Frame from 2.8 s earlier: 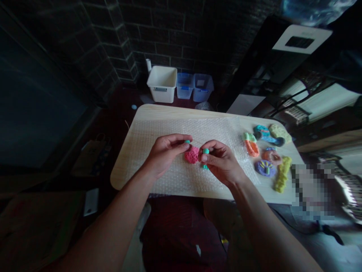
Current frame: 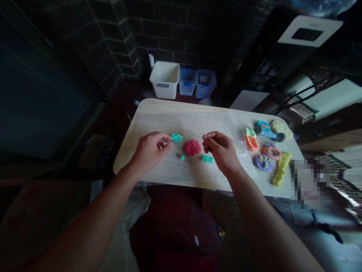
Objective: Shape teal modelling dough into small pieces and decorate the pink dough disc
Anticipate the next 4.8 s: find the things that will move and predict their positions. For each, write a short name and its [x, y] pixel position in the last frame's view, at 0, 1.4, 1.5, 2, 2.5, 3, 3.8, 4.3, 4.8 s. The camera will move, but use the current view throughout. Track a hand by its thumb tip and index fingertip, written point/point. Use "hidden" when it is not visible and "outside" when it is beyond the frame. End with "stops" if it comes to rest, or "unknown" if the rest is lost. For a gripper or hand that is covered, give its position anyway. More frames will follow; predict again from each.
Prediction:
small teal dough ball: [183, 158] [183, 158] [183, 158] [172, 163] [174, 151] [173, 167] hidden hidden hidden
small teal dough ball: hidden [196, 140] [194, 142] [185, 159] hidden hidden [191, 146] [191, 146] [193, 145]
left hand: [172, 145]/[173, 142] [177, 173]/[177, 159] [174, 176]/[177, 161] [171, 165]/[174, 165] [176, 147]/[174, 149] [178, 159]/[175, 153] [173, 154]/[177, 155] stops
right hand: [202, 136]/[206, 141] [194, 143]/[194, 141] [196, 140]/[194, 146] [186, 161]/[184, 157] [175, 163]/[175, 156] [188, 142]/[188, 159] [182, 148]/[187, 147] [183, 148]/[190, 146] [184, 146]/[192, 146]

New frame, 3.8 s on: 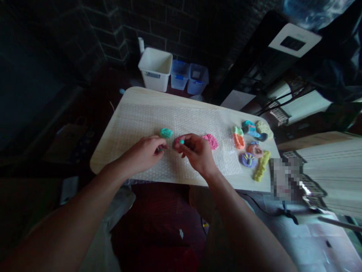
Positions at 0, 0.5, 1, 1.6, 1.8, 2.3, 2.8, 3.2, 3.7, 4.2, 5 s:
small teal dough ball: hidden hidden hidden hidden [168, 136] [176, 137] [176, 139] stops
left hand: [162, 150]/[167, 150] [161, 150]/[166, 150] [161, 150]/[166, 150] [168, 147]/[170, 146] [173, 141]/[172, 134] [178, 143]/[177, 134] [180, 144]/[178, 136] stops
right hand: [174, 143]/[178, 142] [174, 143]/[181, 142] [176, 141]/[184, 141] [180, 138]/[183, 136] [184, 136]/[185, 137] [181, 144]/[184, 139] [180, 145]/[182, 141] [180, 145]/[181, 141] [179, 145]/[180, 141] [179, 145]/[179, 141] [178, 149]/[179, 140]

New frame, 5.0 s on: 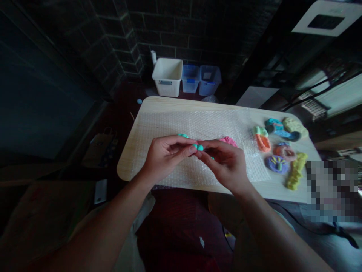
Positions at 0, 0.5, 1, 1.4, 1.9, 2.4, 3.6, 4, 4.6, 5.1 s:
small teal dough ball: [196, 147] [195, 148] [188, 139] [191, 141] [192, 143] [194, 145] [195, 147] [197, 147] [197, 148] [203, 148]
small teal dough ball: [201, 148] [201, 148] [207, 144] [210, 145] [208, 145] [205, 147] [201, 148] [202, 149] [201, 148] [208, 149]
left hand: [198, 150]/[198, 144] [199, 155]/[200, 143] [190, 140]/[190, 138] [192, 144]/[193, 140] [194, 145]/[193, 140] [194, 144]/[196, 142] [198, 150]/[200, 141] [199, 150]/[199, 143] [201, 153]/[199, 148] [207, 153]/[207, 147]
right hand: [196, 156]/[197, 146] [198, 154]/[197, 148] [205, 148]/[205, 142] [211, 148]/[210, 143] [209, 148]/[209, 142] [207, 146]/[207, 148] [200, 154]/[203, 146] [201, 154]/[202, 147] [198, 155]/[201, 150] [208, 155]/[208, 149]

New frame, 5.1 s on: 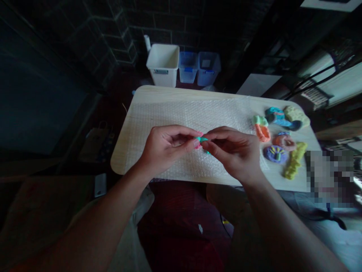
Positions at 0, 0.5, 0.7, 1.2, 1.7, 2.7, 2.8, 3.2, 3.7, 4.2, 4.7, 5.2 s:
small teal dough ball: [199, 139] [200, 140] [199, 140] [194, 141] [189, 142] [181, 159] stops
small teal dough ball: [204, 140] [206, 140] [205, 141] [200, 141] [194, 142] [185, 160] stops
large teal dough lump: [178, 128] [178, 128] [178, 128] [178, 128] [178, 128] [175, 124] [175, 124] [172, 130] [181, 133] [189, 136] [182, 131] [180, 126]
left hand: [202, 143]/[202, 137] [204, 144]/[204, 137] [204, 144]/[203, 137] [197, 145]/[198, 137] [172, 120]/[174, 121] [177, 128]/[178, 123] [177, 127]/[178, 122] [175, 128]/[173, 133] [179, 122]/[180, 136] [186, 119]/[183, 138] [178, 117]/[177, 138] [193, 122]/[189, 134]
right hand: [203, 145]/[202, 139] [206, 146]/[205, 140] [203, 147]/[203, 140] [197, 148]/[198, 141] [194, 145]/[191, 141] [200, 145]/[195, 145] [202, 137]/[199, 138] [188, 141]/[185, 136] [183, 139]/[180, 130] [191, 141]/[186, 134] [184, 136]/[181, 131] [188, 130]/[187, 132]

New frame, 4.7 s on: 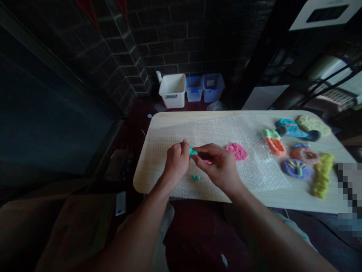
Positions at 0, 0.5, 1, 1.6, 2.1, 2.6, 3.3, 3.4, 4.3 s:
large teal dough lump: [192, 152] [191, 147] [187, 148] [170, 142] [182, 143] [186, 145] [187, 149] [192, 148] [192, 148]
tiny teal dough piece: hidden hidden [197, 152] hidden hidden hidden hidden hidden [212, 153]
left hand: [188, 140]/[189, 158] [201, 143]/[199, 154] [197, 145]/[194, 154] [174, 138]/[174, 143] [190, 145]/[187, 140] [191, 146]/[190, 142] [193, 146]/[191, 141] [197, 146]/[195, 148] [218, 149]/[215, 158]
right hand: [195, 157]/[192, 152] [197, 151]/[197, 152] [195, 156]/[193, 151] [212, 141]/[213, 142] [203, 142]/[205, 150] [228, 151]/[220, 144] [213, 150]/[208, 149] [211, 151]/[207, 150] [210, 160]/[207, 152]

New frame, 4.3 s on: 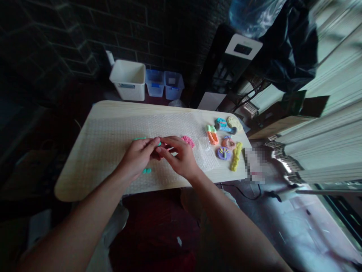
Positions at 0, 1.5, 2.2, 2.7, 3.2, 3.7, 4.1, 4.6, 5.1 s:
large teal dough lump: [141, 140] [141, 140] [141, 140] [140, 142] [145, 144] [147, 144] [141, 147] [123, 135] [138, 138]
tiny teal dough piece: [159, 144] hidden [151, 141] [152, 142] [153, 143] [154, 143] [155, 142] [157, 140] [160, 137]
left hand: [164, 139]/[163, 148] [154, 138]/[153, 136] [131, 130]/[143, 146] [142, 147]/[141, 133] [143, 138]/[151, 142] [151, 144]/[155, 146] [151, 146]/[150, 153] [128, 132]/[130, 134] [137, 141]/[143, 134]
right hand: [156, 150]/[155, 143] [256, 149]/[255, 145] [143, 145]/[146, 143] [150, 141]/[144, 145] [154, 144]/[149, 138] [151, 146]/[151, 148] [148, 150]/[150, 152] [154, 131]/[162, 142] [158, 130]/[156, 139]

